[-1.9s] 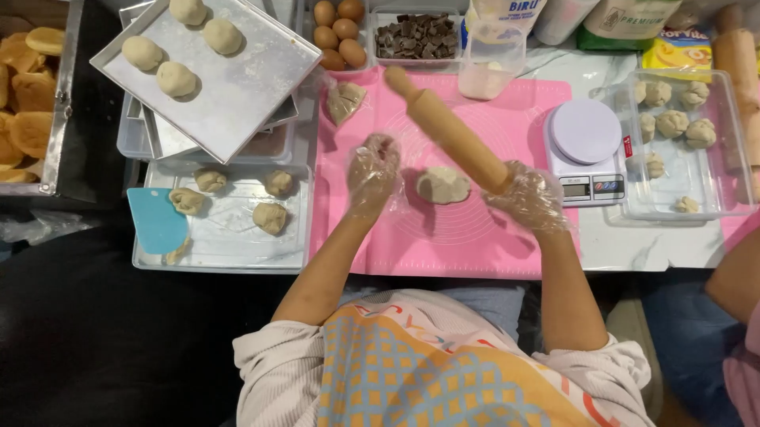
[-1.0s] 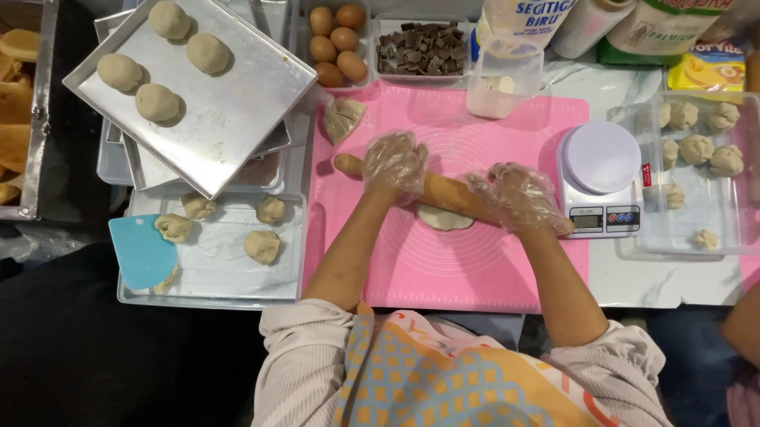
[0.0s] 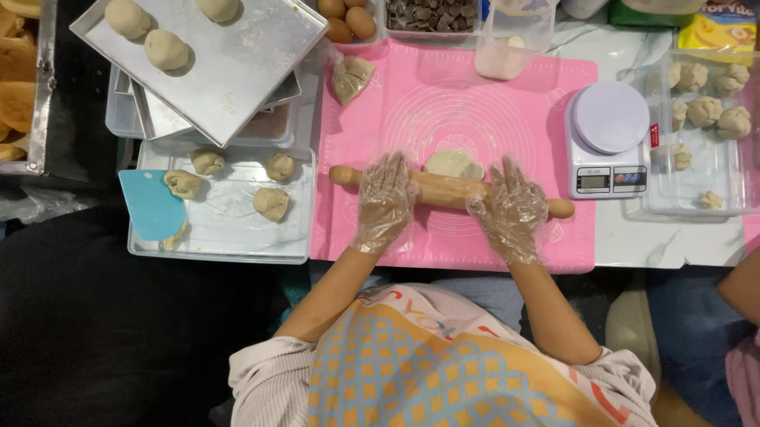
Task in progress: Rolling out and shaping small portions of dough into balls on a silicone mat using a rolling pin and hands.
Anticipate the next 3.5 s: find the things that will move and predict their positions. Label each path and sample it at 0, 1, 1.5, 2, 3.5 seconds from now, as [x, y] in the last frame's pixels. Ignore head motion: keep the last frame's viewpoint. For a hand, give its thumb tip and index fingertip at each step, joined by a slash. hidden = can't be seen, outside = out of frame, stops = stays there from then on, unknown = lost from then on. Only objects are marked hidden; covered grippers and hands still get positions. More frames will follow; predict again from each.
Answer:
wooden rolling pin: [451, 192] [458, 177] [471, 156] [464, 161] [468, 167]
left hand: [414, 176]/[402, 152] [403, 129]/[406, 130] [424, 104]/[437, 67] [442, 124]/[433, 108] [450, 136]/[435, 104]
right hand: [469, 203]/[491, 167] [550, 180]/[522, 151] [577, 208]/[563, 125] [530, 159]/[514, 129] [476, 201]/[497, 182]

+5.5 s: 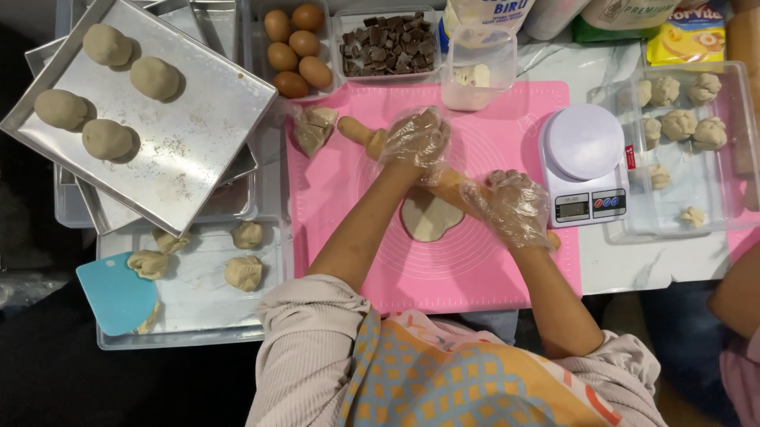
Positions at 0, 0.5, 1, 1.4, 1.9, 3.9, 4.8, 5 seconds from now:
wooden rolling pin: [450, 185] [437, 208] [433, 228] [431, 232] [482, 205] [422, 196] [417, 206] [417, 214]
flattened piece of dough: [432, 211] [432, 211] [432, 211] [432, 211] [442, 213] [408, 203] stops
left hand: [399, 126]/[413, 123] [326, 170]/[356, 186] [412, 210]/[399, 184] [408, 220]/[400, 193] [422, 194]/[434, 183] [382, 167]/[376, 175] [376, 185]/[366, 179] [379, 195]/[365, 179]
right hand: [559, 242]/[515, 182] [484, 212]/[481, 191] [453, 253]/[463, 218] [459, 251]/[467, 228] [539, 268]/[536, 261] [437, 208]/[454, 190] [435, 209]/[448, 179] [435, 221]/[446, 192]

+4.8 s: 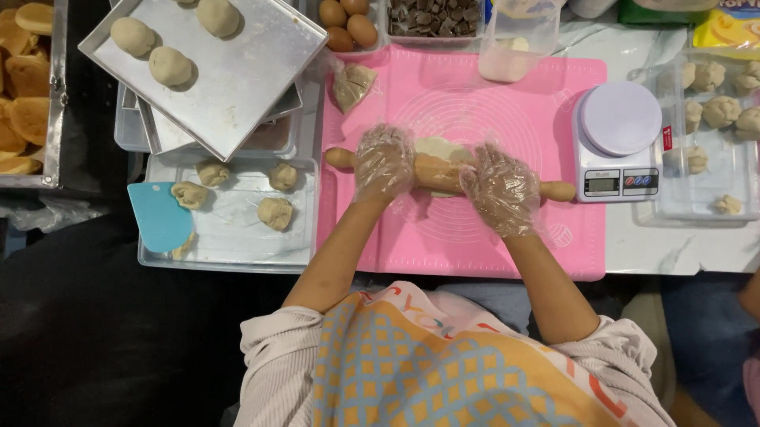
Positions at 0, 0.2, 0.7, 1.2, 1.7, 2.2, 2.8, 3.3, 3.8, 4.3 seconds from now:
wooden rolling pin: [446, 176] [446, 183] [445, 183] [451, 158] [451, 157] [450, 156] [456, 136] [449, 167] [449, 181] [451, 184]
left hand: [408, 155]/[398, 149] [410, 163]/[398, 148] [414, 168]/[401, 147] [415, 106]/[400, 78] [421, 112]/[406, 88] [423, 116]/[408, 92] [439, 82]/[429, 88] [418, 150]/[405, 129] [421, 186]/[405, 160] [427, 193]/[407, 161]
right hand: [466, 173]/[480, 149] [464, 187]/[478, 161] [463, 185]/[481, 164] [469, 132]/[486, 121] [469, 132]/[484, 125] [465, 141]/[490, 115] [480, 99]/[502, 80] [472, 156]/[492, 130] [471, 184]/[495, 151] [472, 188]/[493, 158]

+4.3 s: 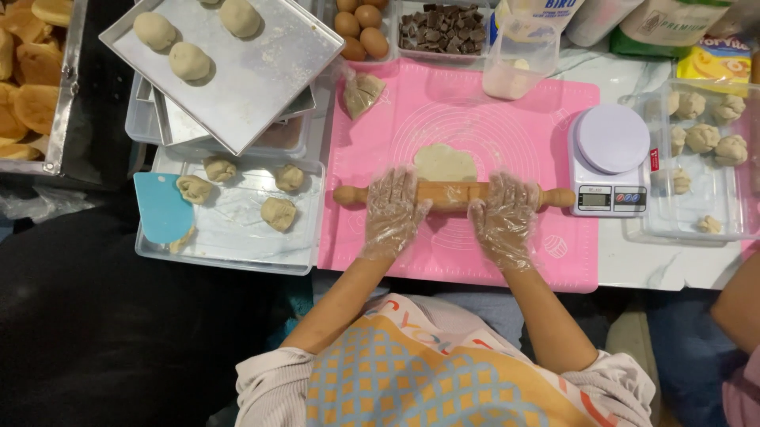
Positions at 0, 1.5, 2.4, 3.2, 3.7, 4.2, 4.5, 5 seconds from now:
wooden rolling pin: [454, 196] [450, 157] [446, 198] [452, 168] [451, 158] [446, 186] [445, 201] [464, 177]
left hand: [430, 203]/[412, 172] [419, 116]/[410, 122] [413, 196]/[400, 170] [428, 142]/[416, 124] [430, 119]/[418, 103] [418, 171]/[405, 152] [412, 199]/[402, 171] [377, 184]/[363, 158]
right hand: [474, 201]/[495, 173] [471, 138]/[478, 135] [463, 208]/[484, 178] [466, 152]/[476, 139] [468, 133]/[480, 117] [473, 186]/[485, 165] [463, 218]/[482, 185] [475, 223]/[491, 192]

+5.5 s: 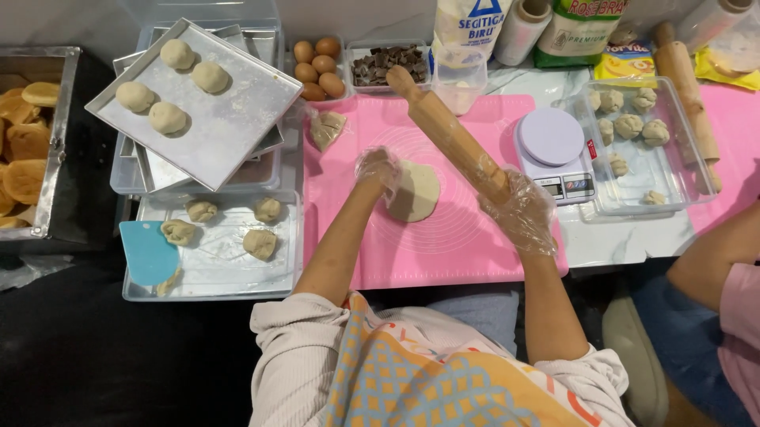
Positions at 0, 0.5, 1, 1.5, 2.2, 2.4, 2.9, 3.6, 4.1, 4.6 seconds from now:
wooden rolling pin: [462, 149] [468, 144] [449, 147] [423, 184] [424, 164] [423, 162] [421, 187] [421, 205] [421, 199] [422, 170]
flattened piece of dough: [412, 191] [416, 175] [402, 179] [411, 188] stops
left hand: [402, 182]/[390, 172] [412, 153]/[408, 150] [421, 208]/[423, 201] [372, 177]/[368, 175] [388, 127]/[383, 140] [387, 128]/[382, 138] [388, 174]/[377, 159] [390, 220]/[374, 194] [394, 200]/[377, 181] [391, 144]/[385, 130]
right hand: [474, 201]/[496, 180] [474, 192]/[500, 174] [460, 191]/[484, 173] [443, 199]/[445, 175] [433, 158]/[448, 149] [431, 151]/[448, 142] [437, 187]/[444, 165] [446, 216]/[449, 191] [434, 206]/[449, 183] [443, 150]/[453, 140]

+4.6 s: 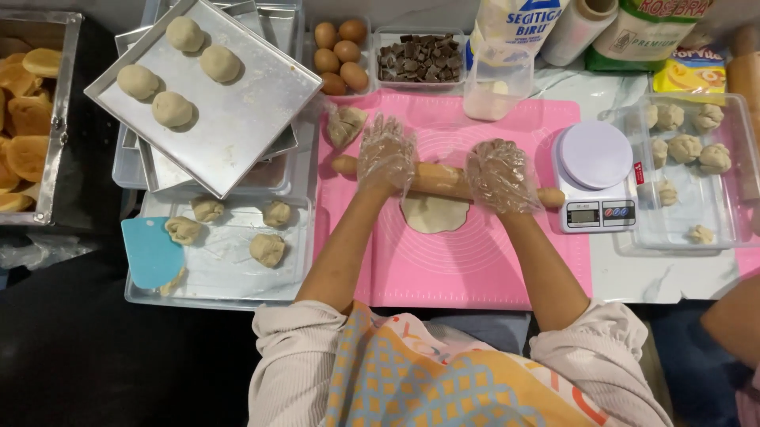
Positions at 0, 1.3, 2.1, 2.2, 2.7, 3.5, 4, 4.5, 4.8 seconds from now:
wooden rolling pin: [446, 181] [437, 214] [451, 207] [468, 182] [492, 186] [438, 211] [433, 211] [434, 206] [435, 188]
flattened piece of dough: [435, 202] [435, 202] [435, 202] [435, 202] [440, 206] [419, 219] stops
left hand: [415, 152]/[410, 134] [400, 207]/[394, 192] [380, 210]/[362, 189] [401, 196]/[388, 180] [431, 189]/[422, 187] [424, 270]/[422, 234] [436, 271]/[431, 242] [406, 175]/[392, 185] [413, 145]/[405, 148]
right hand: [471, 161]/[483, 150] [454, 222]/[467, 194] [464, 237]/[478, 217] [477, 226]/[496, 206] [491, 233]/[518, 212] [458, 236]/[475, 209] [426, 231]/[432, 196] [441, 188]/[455, 184] [452, 168]/[466, 183]

